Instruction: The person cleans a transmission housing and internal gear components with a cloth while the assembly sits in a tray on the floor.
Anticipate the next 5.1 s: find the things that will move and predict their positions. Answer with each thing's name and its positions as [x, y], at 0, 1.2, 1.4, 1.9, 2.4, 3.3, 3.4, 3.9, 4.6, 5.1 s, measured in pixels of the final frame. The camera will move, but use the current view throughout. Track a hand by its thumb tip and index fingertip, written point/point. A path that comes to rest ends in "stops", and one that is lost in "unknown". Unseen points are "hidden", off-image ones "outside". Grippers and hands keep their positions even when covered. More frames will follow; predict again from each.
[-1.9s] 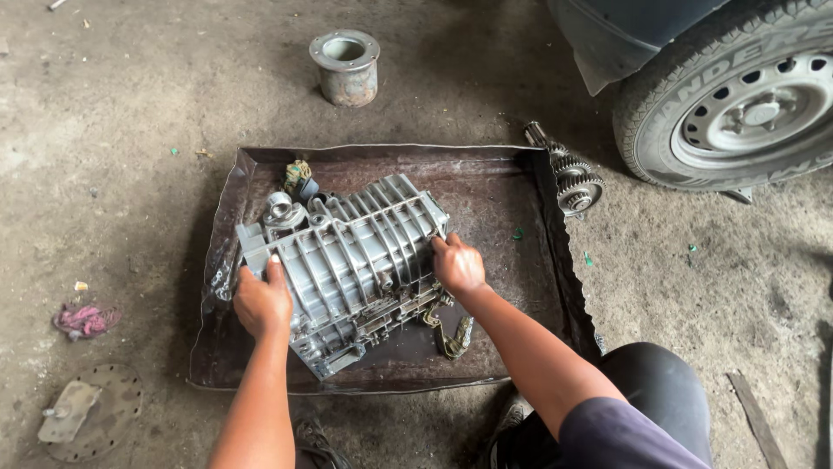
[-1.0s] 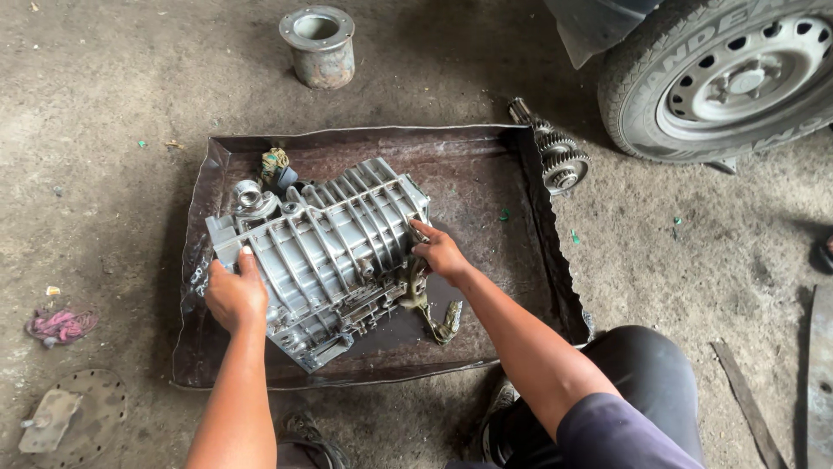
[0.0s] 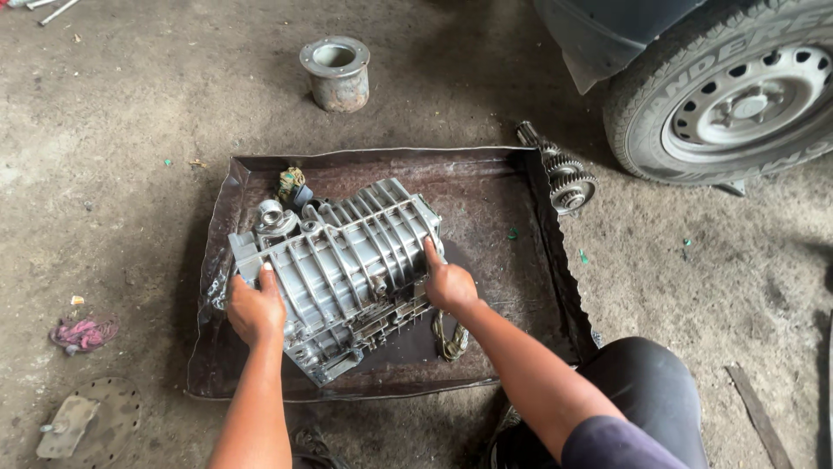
dirty yellowish cloth strip: [445, 331] [443, 333] [441, 329] [439, 327] [441, 329] [438, 332] [439, 334] [437, 325] [432, 315] [429, 334]
right hand: [429, 284]/[431, 237] [433, 269]/[428, 238] [429, 256]/[428, 236] [430, 248]/[429, 240] [433, 260]/[431, 249] [430, 285]/[434, 239] [431, 285]/[433, 241] [422, 281]/[426, 238] [426, 237]/[430, 235] [401, 284]/[401, 274]

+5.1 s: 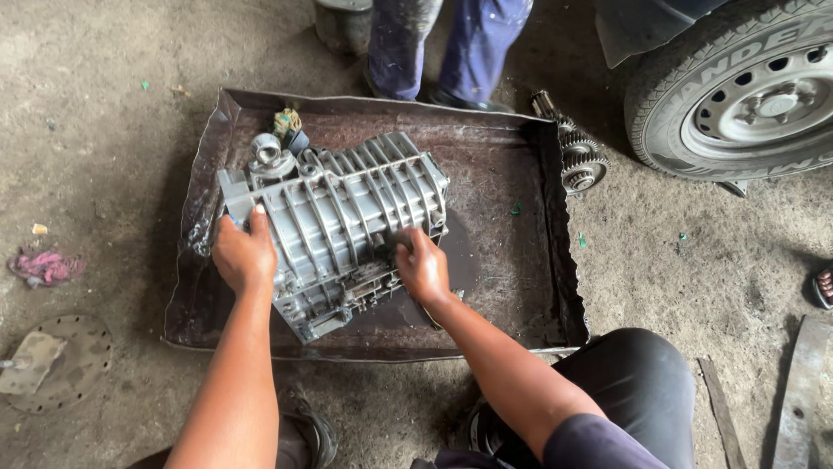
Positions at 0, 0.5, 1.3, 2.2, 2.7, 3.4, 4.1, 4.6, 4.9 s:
dirty yellowish cloth strip: [427, 300] [411, 306] [403, 300] [402, 293] [402, 290] [402, 292] [400, 283] [402, 290] [405, 291]
right hand: [402, 247]/[403, 235] [387, 248]/[374, 239] [370, 218]/[371, 219] [380, 228]/[372, 218] [377, 223]/[375, 219] [378, 221]/[375, 218] [378, 220]/[379, 215] [384, 221]/[382, 217] [385, 224]/[383, 219]

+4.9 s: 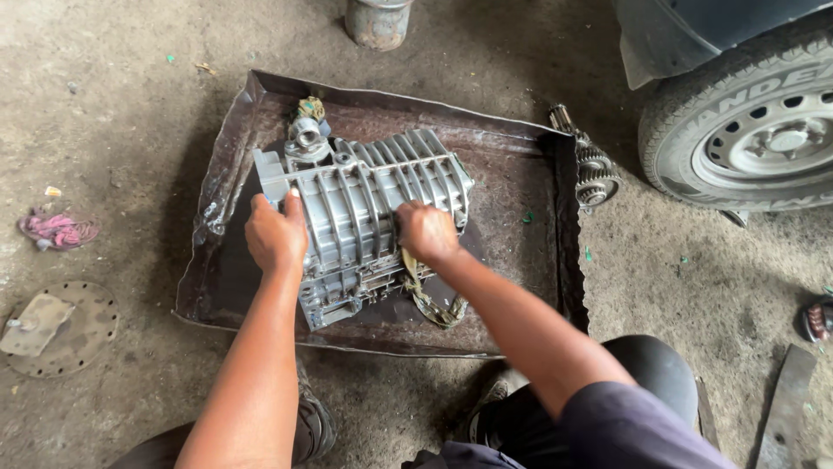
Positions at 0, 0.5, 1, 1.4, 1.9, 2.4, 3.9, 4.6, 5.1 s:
dirty yellowish cloth strip: [419, 288] [415, 279] [412, 278] [410, 288] [408, 283] [408, 280] [410, 281] [407, 285] [443, 303]
right hand: [405, 220]/[403, 215] [400, 216]/[400, 215] [398, 213]/[395, 211] [406, 217]/[405, 214] [408, 214]/[407, 214] [398, 215]/[400, 212] [407, 211]/[409, 209] [392, 213]/[393, 213] [471, 277]/[469, 278]

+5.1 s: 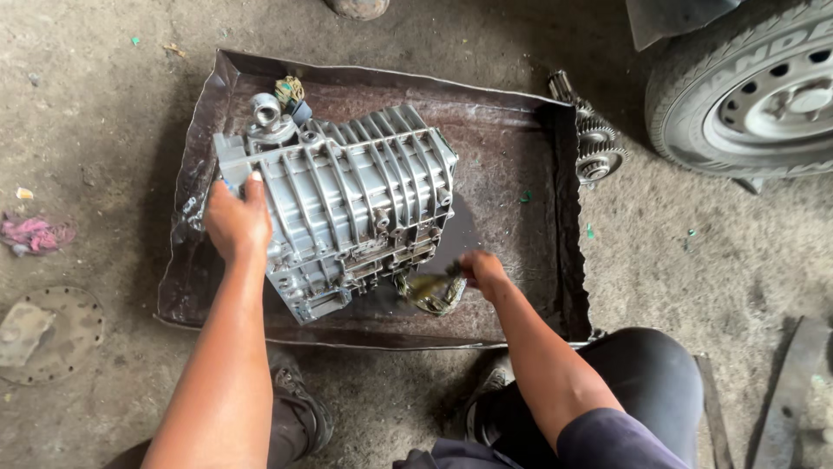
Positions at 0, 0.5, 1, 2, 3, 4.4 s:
dirty yellowish cloth strip: [435, 288] [444, 302] [444, 316] [386, 259] [379, 253] [369, 263]
left hand: [257, 177]/[239, 192] [253, 178]/[232, 189] [252, 172]/[233, 183] [255, 170]/[231, 182] [259, 182]/[234, 193] [257, 204]/[232, 210]
right hand: [464, 261]/[461, 261] [421, 335]/[412, 305] [437, 285]/[441, 281] [359, 181]/[355, 178] [362, 186]/[350, 178] [356, 208]/[347, 188]

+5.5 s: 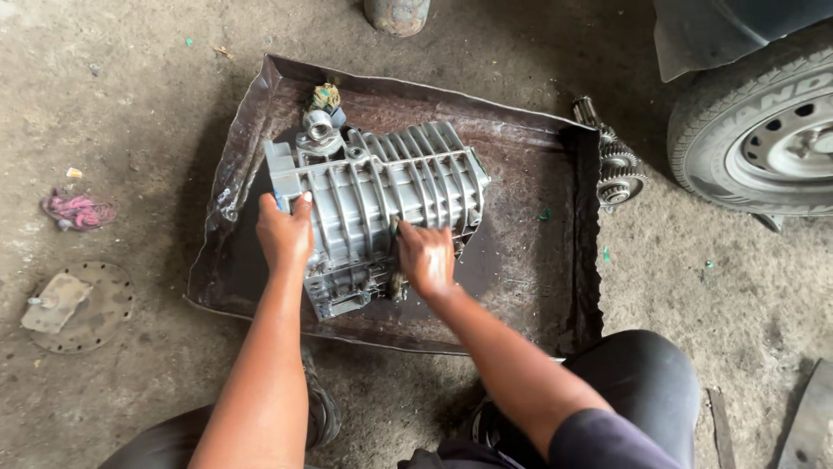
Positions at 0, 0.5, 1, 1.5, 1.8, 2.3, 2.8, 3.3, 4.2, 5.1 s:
ribbed silver transmission housing: [375, 212] [371, 215] [374, 214] [374, 216] [375, 219] [373, 221] [374, 216] [376, 213] [363, 208] [343, 201]
dirty yellowish cloth strip: [397, 264] [398, 269] [405, 273] [403, 261] [395, 273] [401, 292] [403, 289] [426, 270] [443, 267] [420, 285]
left hand: [307, 194]/[284, 203] [304, 188]/[282, 196] [307, 181]/[283, 192] [306, 182]/[284, 192] [306, 181]/[285, 192] [304, 180]/[283, 191] [305, 174]/[279, 188] [305, 166]/[286, 181] [304, 193]/[284, 203] [274, 204]/[273, 215]
right hand: [402, 231]/[401, 224] [400, 220]/[396, 211] [398, 204]/[401, 207] [401, 204]/[400, 201] [399, 224]/[397, 219] [398, 235]/[400, 240] [398, 244]/[399, 248] [451, 242]/[450, 245] [462, 214]/[467, 206] [430, 220]/[440, 232]

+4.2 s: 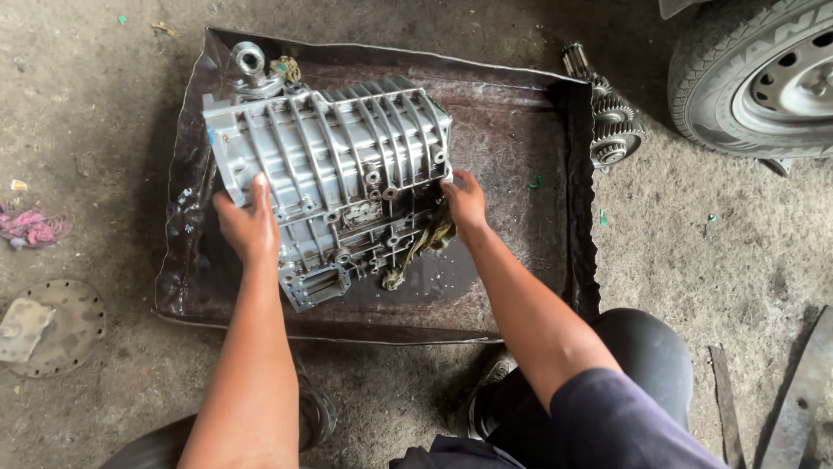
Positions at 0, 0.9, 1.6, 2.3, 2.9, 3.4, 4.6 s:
ribbed silver transmission housing: [333, 186] [312, 179] [308, 176] [307, 173] [318, 179] [341, 190] [352, 219]
dirty yellowish cloth strip: [428, 240] [404, 260] [406, 258] [429, 216] [429, 219] [428, 274] [466, 256]
left hand: [261, 178]/[243, 190] [234, 191]/[237, 201] [221, 179]/[230, 192] [222, 183]/[231, 197] [228, 176]/[239, 194] [255, 142]/[251, 164] [368, 191]/[345, 173]
right hand: [444, 181]/[450, 172] [410, 191]/[423, 202] [404, 187]/[413, 193] [427, 157]/[432, 165] [433, 175]/[433, 180] [438, 232]/[439, 242] [472, 215]/[473, 223]

